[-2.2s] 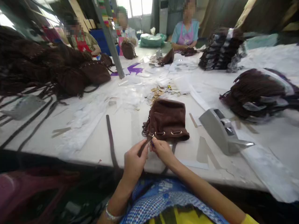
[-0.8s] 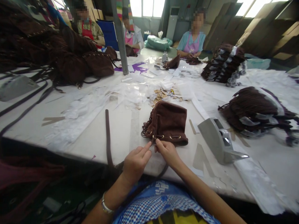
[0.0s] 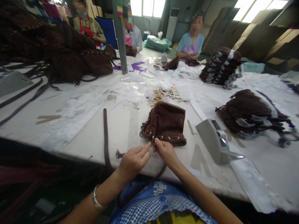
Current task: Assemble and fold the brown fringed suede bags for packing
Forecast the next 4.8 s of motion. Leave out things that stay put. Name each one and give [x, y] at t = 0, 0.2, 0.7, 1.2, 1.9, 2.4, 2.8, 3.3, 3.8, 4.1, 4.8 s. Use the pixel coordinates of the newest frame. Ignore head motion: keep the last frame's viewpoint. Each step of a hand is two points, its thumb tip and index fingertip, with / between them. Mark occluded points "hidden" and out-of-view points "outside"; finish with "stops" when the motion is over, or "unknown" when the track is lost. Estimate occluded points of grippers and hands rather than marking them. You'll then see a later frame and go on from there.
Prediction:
brown fringed suede bag with straps: [167, 123] [167, 123] [167, 123] [167, 121] [163, 117] [160, 116] [159, 115] [158, 116] [159, 114] [159, 114] [162, 118]
small blue lighter: [155, 145] [155, 145] [155, 144] [160, 143] [157, 138] [154, 137] [154, 138] [154, 139] [154, 135] [152, 137] [160, 138]
left hand: [147, 153]/[146, 156] [147, 153]/[146, 157] [144, 150]/[148, 154] [146, 145]/[146, 143] [146, 148]/[151, 146] [145, 149]/[151, 148] [145, 149]/[151, 148] [145, 149]/[151, 148] [144, 149]/[151, 148] [145, 149]/[151, 149] [145, 147]/[149, 144]
right hand: [155, 138]/[154, 152] [156, 138]/[155, 152] [157, 143]/[154, 148] [154, 145]/[156, 141] [156, 138]/[159, 137] [156, 137]/[158, 137] [154, 139]/[156, 137] [155, 141]/[157, 138] [155, 138]/[158, 134] [153, 140]/[156, 136] [159, 141]/[164, 139]

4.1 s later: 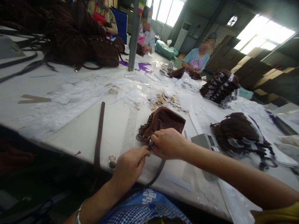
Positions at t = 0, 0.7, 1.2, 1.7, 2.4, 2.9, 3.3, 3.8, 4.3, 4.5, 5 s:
brown fringed suede bag with straps: [164, 121] [164, 125] [167, 131] [167, 131] [172, 131] [172, 131] [171, 132] [172, 132] [171, 132] stops
small blue lighter: [152, 143] [160, 145] [164, 163] [159, 149] [154, 151] [151, 152] [151, 150] [152, 151] hidden hidden hidden
left hand: [143, 154]/[149, 155] [144, 153]/[148, 150] [144, 148]/[145, 142] [145, 142]/[141, 146] [155, 144]/[151, 151] [157, 147]/[155, 144] [156, 148]/[154, 143] [157, 148]/[154, 147] [155, 145]/[150, 154] [152, 142]/[147, 147] [148, 140]/[150, 142]
right hand: [153, 147]/[156, 143] [159, 149]/[164, 148] [162, 164]/[159, 164] [167, 150]/[157, 151] [164, 145]/[154, 160] [159, 144]/[152, 159] [160, 144]/[151, 156] [162, 144]/[151, 157] [159, 147]/[150, 159] [159, 152]/[147, 163] [165, 154]/[155, 160]

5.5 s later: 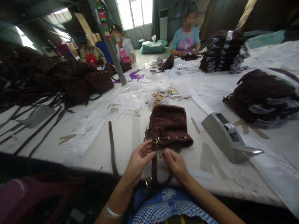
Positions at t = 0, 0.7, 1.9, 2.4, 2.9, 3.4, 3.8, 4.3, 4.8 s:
brown fringed suede bag with straps: [169, 126] [168, 127] [164, 127] [164, 127] [164, 127] [164, 124] [169, 113] stops
small blue lighter: [164, 153] [159, 157] [167, 145] [80, 128] [74, 127] stops
left hand: [157, 152]/[154, 140] [152, 146]/[153, 147] [165, 160]/[169, 151] [80, 127]/[78, 130] [110, 132]/[112, 129] [137, 154]/[138, 145] [124, 151]/[128, 143] unknown
right hand: [165, 152]/[161, 159] [157, 158]/[158, 165] [163, 150]/[158, 138] unknown

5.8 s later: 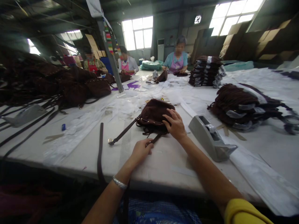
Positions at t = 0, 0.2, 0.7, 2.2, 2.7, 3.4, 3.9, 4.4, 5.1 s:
brown fringed suede bag with straps: [156, 116] [156, 117] [156, 115] [160, 115] [155, 117] [156, 114] [159, 112] [163, 114] [162, 113]
left hand: [152, 144]/[154, 140] [153, 145]/[155, 141] [148, 144]/[150, 143] [46, 202]/[57, 205] [112, 192]/[110, 211] [117, 165]/[121, 165] [121, 138]/[121, 141] [114, 110]/[113, 111] [78, 132]/[76, 126]
right hand: [164, 121]/[163, 116] [166, 123]/[166, 118] [159, 130]/[155, 129] [163, 121]/[165, 120] [114, 208]/[104, 195] [117, 169]/[109, 157] [124, 140]/[126, 146] [132, 144]/[133, 149] [126, 138]/[126, 142]

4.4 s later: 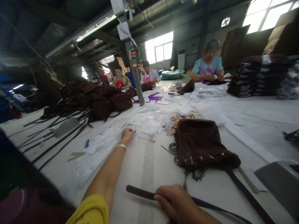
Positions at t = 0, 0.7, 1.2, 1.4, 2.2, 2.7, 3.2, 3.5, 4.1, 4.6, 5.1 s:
brown fringed suede bag with straps: [202, 144] [209, 154] [213, 182] [213, 189] [205, 193] [200, 196] [203, 219] [207, 204] [204, 202] [205, 198] [204, 201]
long translucent plastic sleeve: hidden [98, 155] outside outside [157, 178] outside outside outside outside outside outside
left hand: [135, 129]/[134, 130] [91, 171]/[90, 161] outside/[114, 210] [95, 194]/[97, 183] [51, 176]/[58, 175] outside outside outside outside outside outside
right hand: [157, 196]/[159, 205] [151, 200]/[149, 199] outside unknown

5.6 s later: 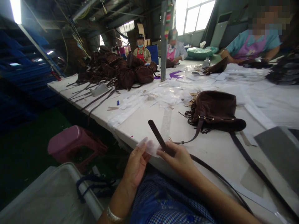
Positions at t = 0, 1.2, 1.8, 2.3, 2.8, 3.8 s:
brown fringed suede bag with straps: [216, 111] [217, 111] [213, 111] [211, 113] [217, 111] [227, 112]
long translucent plastic sleeve: [149, 147] [144, 145] [137, 141] [139, 148] [141, 157] [159, 166]
left hand: [146, 144]/[147, 139] [154, 148]/[153, 145] [143, 143]/[143, 139] [153, 154]/[155, 151] [141, 154]/[136, 161] [167, 161]/[159, 170]
right hand: [158, 151]/[158, 152] [161, 154]/[156, 135] [159, 157]/[150, 134] [159, 152]/[150, 150] [174, 163]/[166, 161] [170, 161]/[165, 161]

